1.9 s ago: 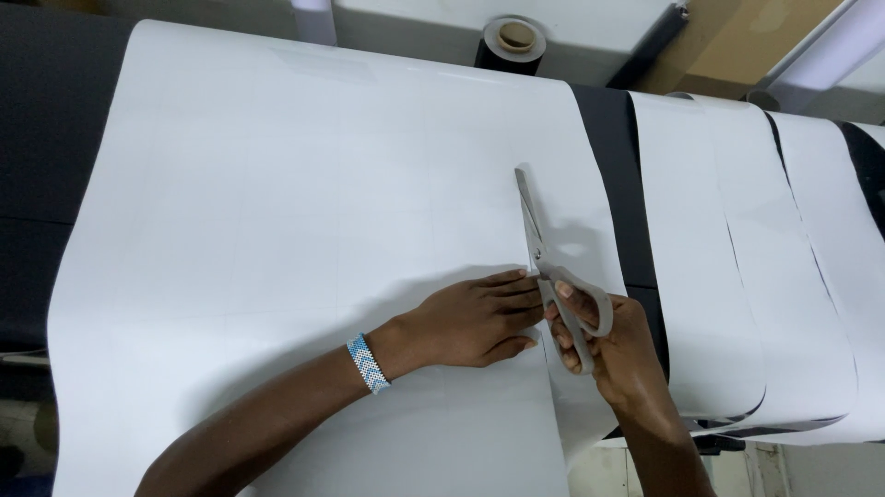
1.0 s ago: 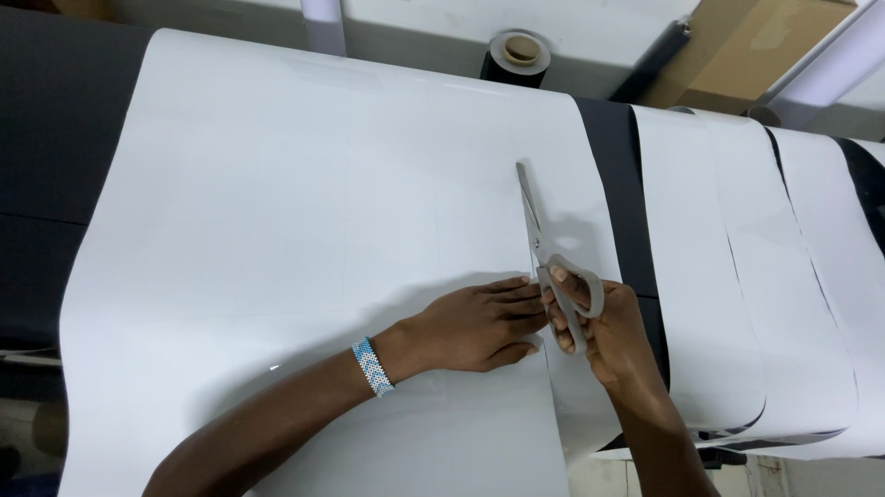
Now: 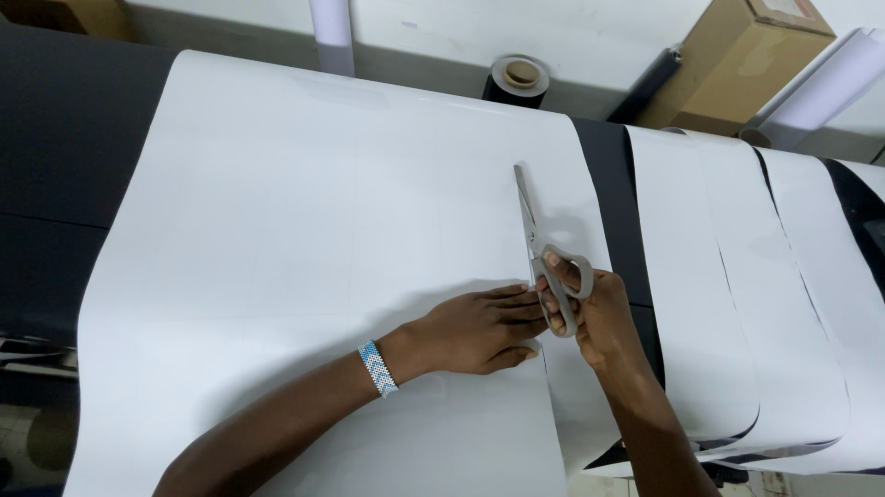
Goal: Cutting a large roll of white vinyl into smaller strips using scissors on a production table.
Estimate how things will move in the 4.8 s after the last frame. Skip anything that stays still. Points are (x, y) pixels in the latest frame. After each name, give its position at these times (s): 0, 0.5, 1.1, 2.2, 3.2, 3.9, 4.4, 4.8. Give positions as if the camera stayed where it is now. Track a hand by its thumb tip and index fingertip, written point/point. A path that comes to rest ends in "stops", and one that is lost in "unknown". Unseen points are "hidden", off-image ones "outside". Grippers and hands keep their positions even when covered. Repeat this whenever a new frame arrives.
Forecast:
grey-handled scissors: (536, 246) (534, 237) (533, 227) (531, 205) (534, 184) (548, 276) (557, 310) (557, 319)
large white vinyl sheet: (354, 254) (354, 254) (354, 254) (354, 254) (342, 260) (352, 315) (361, 352) (361, 364)
left hand: (535, 355)/(546, 326) (535, 354)/(548, 325) (535, 353)/(550, 324) (535, 351)/(557, 318) (526, 236)/(534, 199) (536, 331)/(542, 283) (545, 367)/(551, 313) (551, 379)/(554, 323)
right hand: (549, 257)/(539, 286) (549, 244)/(538, 276) (545, 234)/(536, 265) (536, 208)/(532, 239) (551, 178)/(543, 210) (563, 290)/(553, 318) (570, 333)/(560, 358) (577, 335)/(562, 361)

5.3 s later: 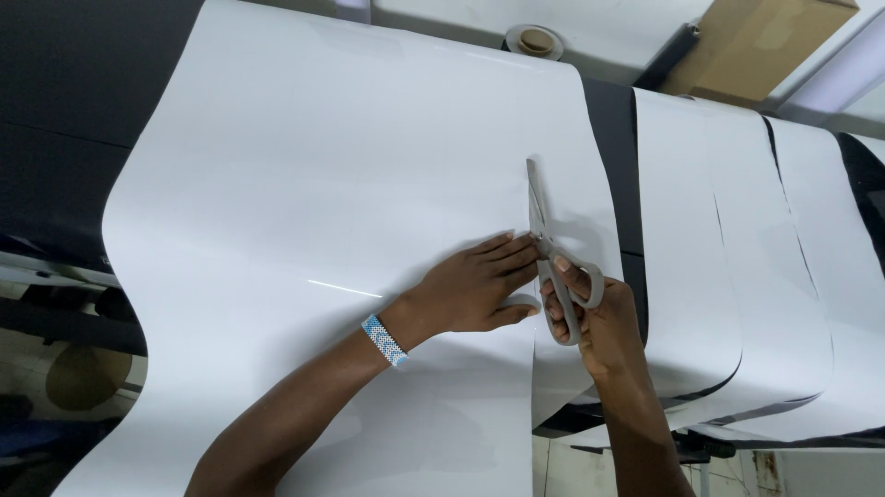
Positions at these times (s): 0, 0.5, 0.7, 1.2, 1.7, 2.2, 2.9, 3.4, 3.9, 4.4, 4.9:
grey-handled scissors: (543, 247) (543, 238) (543, 232) (545, 223) (545, 212) (543, 204) (541, 193) (539, 185) (540, 179) (538, 170) (535, 162)
right hand: (559, 260)/(545, 290) (557, 249)/(547, 281) (558, 243)/(546, 276) (555, 230)/(544, 264) (553, 213)/(544, 248) (552, 205)/(543, 240) (552, 188)/(540, 223) (553, 178)/(538, 213) (552, 170)/(538, 205) (546, 163)/(537, 196) (539, 155)/(533, 190)

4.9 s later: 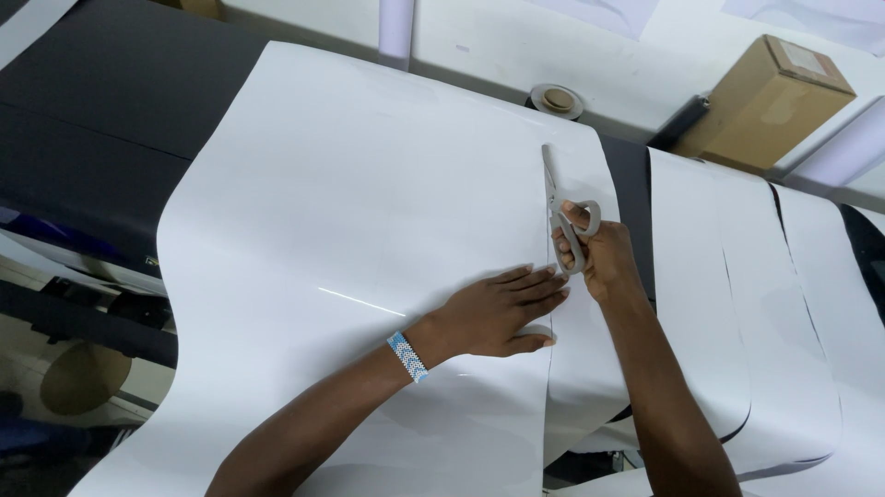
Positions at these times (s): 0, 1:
left hand: (552, 342)/(566, 295) (548, 309)/(563, 285)

